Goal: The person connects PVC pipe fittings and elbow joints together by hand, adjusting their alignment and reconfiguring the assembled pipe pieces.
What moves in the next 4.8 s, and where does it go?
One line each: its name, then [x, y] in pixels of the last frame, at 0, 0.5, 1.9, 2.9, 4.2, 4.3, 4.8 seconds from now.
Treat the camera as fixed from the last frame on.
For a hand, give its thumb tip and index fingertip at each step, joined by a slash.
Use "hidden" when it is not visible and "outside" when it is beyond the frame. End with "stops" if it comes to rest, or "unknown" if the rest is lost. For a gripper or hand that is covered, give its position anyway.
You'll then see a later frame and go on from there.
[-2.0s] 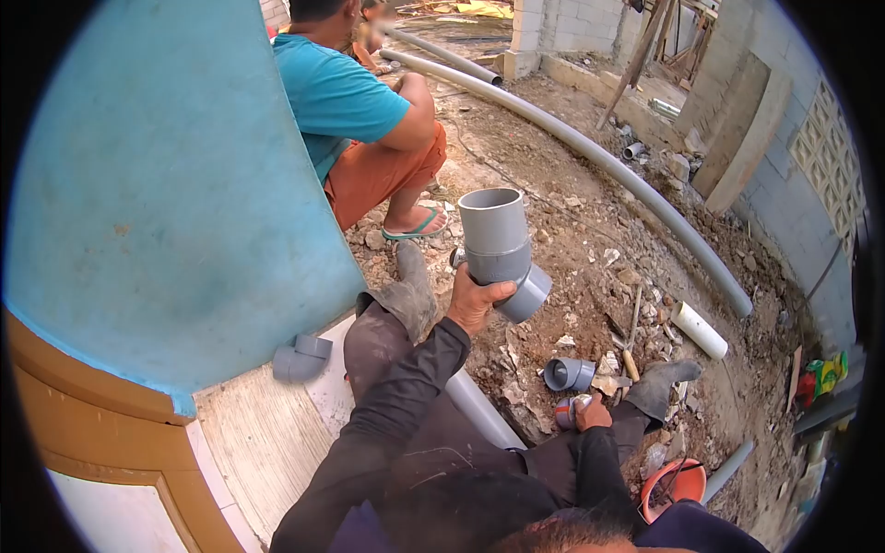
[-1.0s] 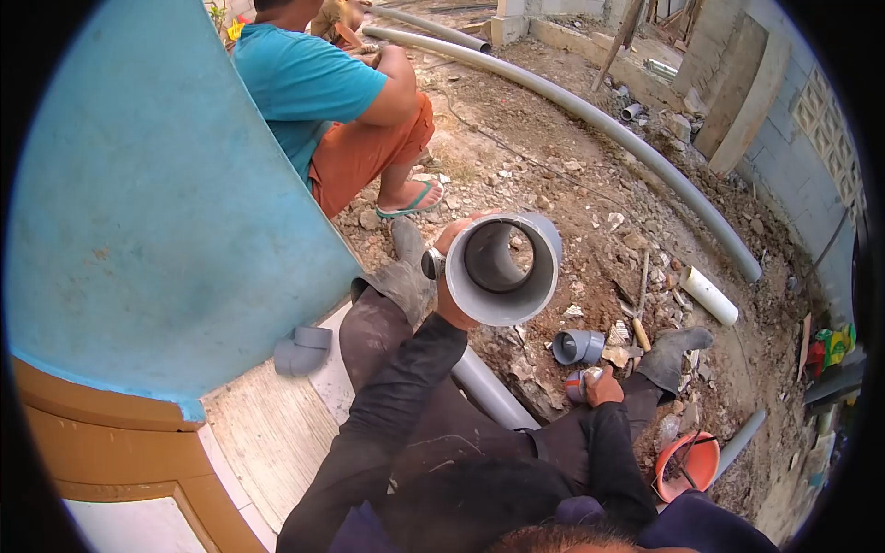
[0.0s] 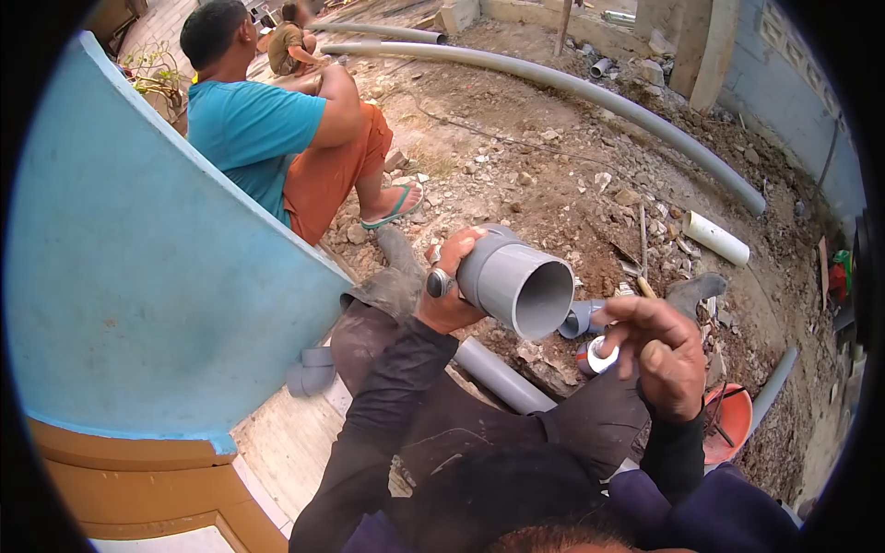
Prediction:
gray PVC elbow with short pipe attached: [512, 281] [530, 326] [470, 238] [455, 243] [488, 209] stops
left hand: [512, 292]/[477, 244] [510, 321]/[530, 308] [492, 282]/[454, 227] [445, 255]/[453, 239] [483, 208]/[496, 208] stops
right hand: [646, 345]/[617, 307] [564, 405]/[533, 349] [642, 331]/[642, 334] [637, 340]/[638, 336] [628, 341]/[629, 339] stops

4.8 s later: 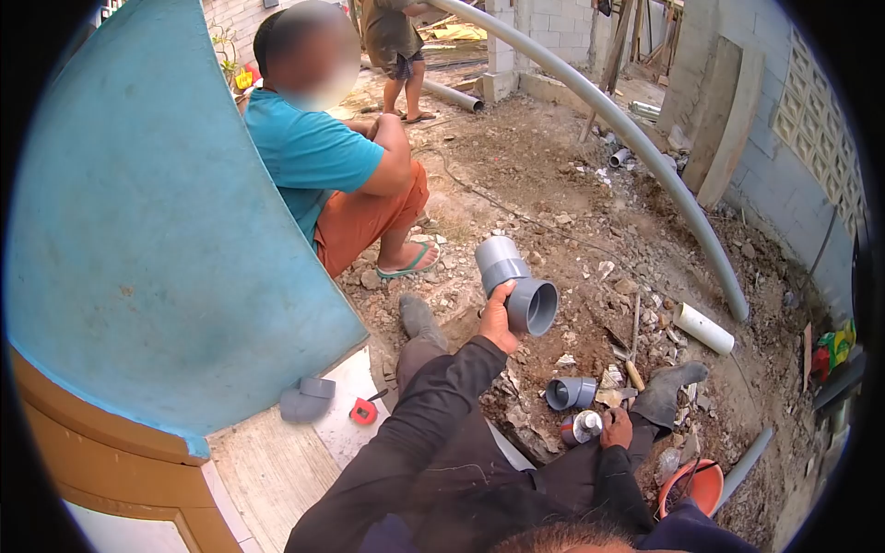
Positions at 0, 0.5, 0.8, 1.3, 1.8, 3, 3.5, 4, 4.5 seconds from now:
gray PVC elbow with short pipe attached: [513, 283] [510, 282] [522, 278] [530, 281] [545, 299] [559, 318] [552, 344] [581, 347] [511, 298]
left hand: [510, 282]/[516, 284] [510, 282]/[514, 283] [531, 293]/[525, 282] [545, 320]/[529, 280] [557, 333]/[542, 280] [555, 364]/[560, 310] [552, 367]/[553, 310] [563, 382]/[573, 343] [516, 318]/[511, 301]
right hand: [608, 414]/[610, 413] [609, 413]/[612, 412] [608, 413]/[610, 412] [606, 415]/[609, 415] [604, 414]/[606, 414] [555, 376]/[587, 328] [551, 378]/[608, 346] [551, 396]/[586, 355] [530, 459]/[535, 452]

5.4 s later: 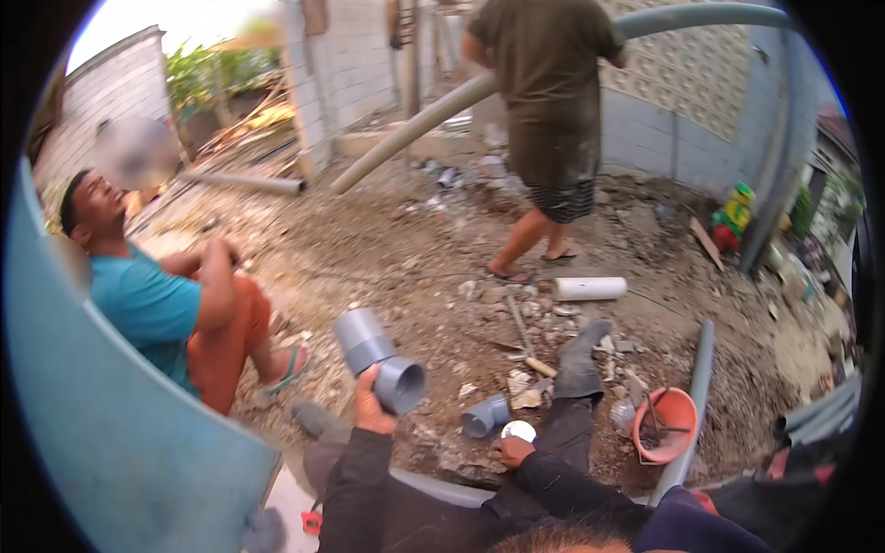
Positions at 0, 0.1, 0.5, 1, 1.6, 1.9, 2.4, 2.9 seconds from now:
gray PVC elbow with short pipe attached: [378, 358] [379, 360] [380, 360] [378, 363] [365, 361] [343, 368] stops
left hand: [373, 365]/[389, 358] [371, 364]/[390, 356] [367, 367]/[388, 359] [366, 368]/[386, 360] [352, 367]/[373, 359] [330, 371]/[349, 361] [339, 367]/[359, 357] [338, 370]/[359, 361]
right hand: [490, 456]/[495, 451] [516, 441]/[515, 437] [549, 433]/[553, 428] [550, 434]/[556, 429] [550, 431]/[554, 426] stops

